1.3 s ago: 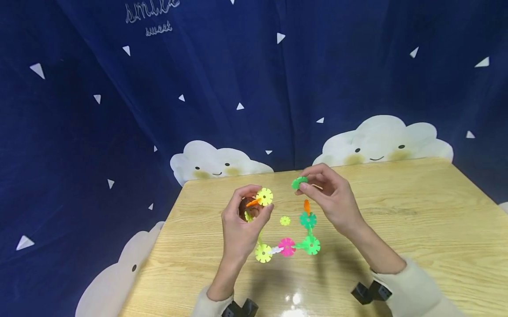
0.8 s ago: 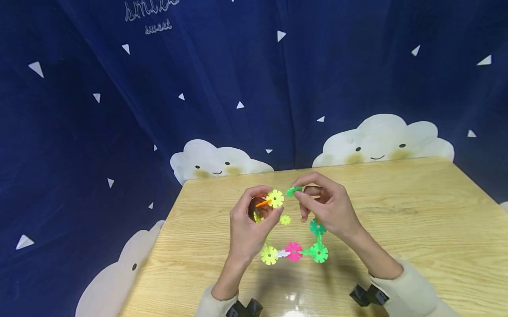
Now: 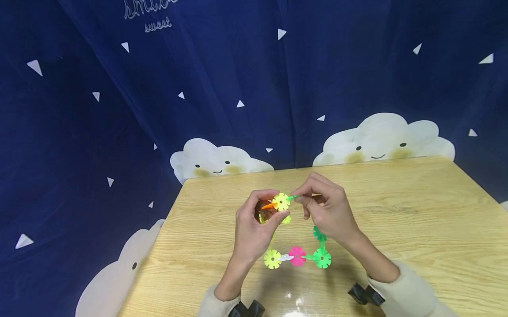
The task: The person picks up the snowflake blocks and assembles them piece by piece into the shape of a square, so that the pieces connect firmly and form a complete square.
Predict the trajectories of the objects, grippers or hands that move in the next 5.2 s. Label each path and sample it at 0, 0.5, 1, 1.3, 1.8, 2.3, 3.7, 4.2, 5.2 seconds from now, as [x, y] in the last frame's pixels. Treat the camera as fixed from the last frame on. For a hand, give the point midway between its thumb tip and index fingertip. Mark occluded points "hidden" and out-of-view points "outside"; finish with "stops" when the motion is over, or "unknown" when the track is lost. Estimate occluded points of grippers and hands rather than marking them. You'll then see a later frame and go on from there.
multicolored snowflake block assembly: [292, 236] [293, 236] [293, 236] [288, 232] [283, 226] [275, 225] [243, 218] [249, 221] [285, 226]
green snowflake block: [293, 198] [294, 200] [290, 198] [281, 204] [276, 204] [267, 199] [227, 194] [238, 197] [279, 205]
yellow snowflake block: [287, 219] [287, 219] [287, 219] [287, 219] [287, 219] [287, 219] [294, 217] [304, 199] [300, 186]
left hand: [286, 203] [288, 204] [284, 204] [280, 202] [278, 203] [267, 200] [225, 194] [236, 196] [277, 205]
right hand: [296, 198] [299, 199] [292, 200] [285, 203] [280, 206] [289, 186] [293, 219] [304, 198] [304, 184]

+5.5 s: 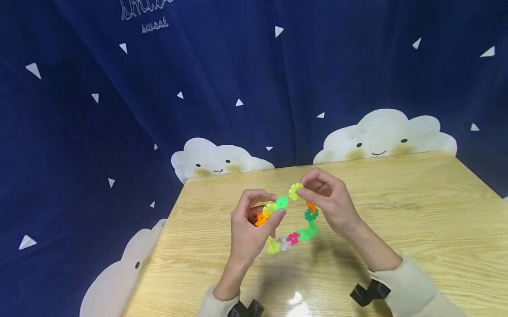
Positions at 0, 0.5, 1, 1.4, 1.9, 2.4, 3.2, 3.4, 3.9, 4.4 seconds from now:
multicolored snowflake block assembly: [287, 226] [288, 225] [288, 226] [288, 227] [287, 227] [281, 215] [289, 208] [293, 217] [295, 224] [296, 225]
green snowflake block: [282, 203] [281, 205] [283, 207] [281, 209] [280, 210] [266, 194] [265, 188] [268, 199] [271, 209] [273, 210]
yellow snowflake block: [296, 191] [294, 196] [292, 199] [289, 201] [287, 202] [272, 185] [267, 178] [269, 190] [272, 199] [274, 199]
left hand: [279, 205] [284, 206] [286, 207] [284, 209] [284, 210] [269, 194] [262, 184] [265, 190] [275, 200] [276, 201]
right hand: [301, 189] [299, 194] [297, 196] [294, 199] [292, 202] [319, 177] [314, 181] [311, 187] [301, 200] [302, 205]

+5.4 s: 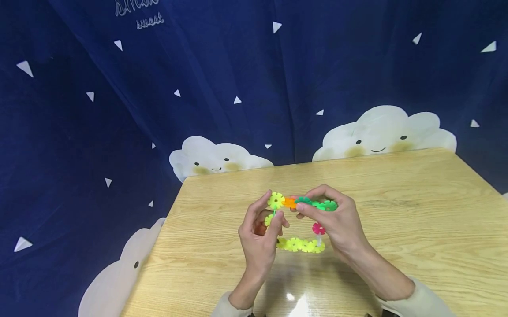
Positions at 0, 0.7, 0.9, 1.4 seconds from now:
multicolored snowflake block assembly: [298, 225] [300, 226] [295, 217] [305, 209]
green snowflake block: [275, 211] [277, 211] [271, 201] [282, 200]
yellow snowflake block: [276, 201] [279, 201] [272, 192] [282, 190]
left hand: [278, 203] [281, 202] [275, 193] [272, 188]
right hand: [302, 203] [304, 200] [320, 194] [327, 206]

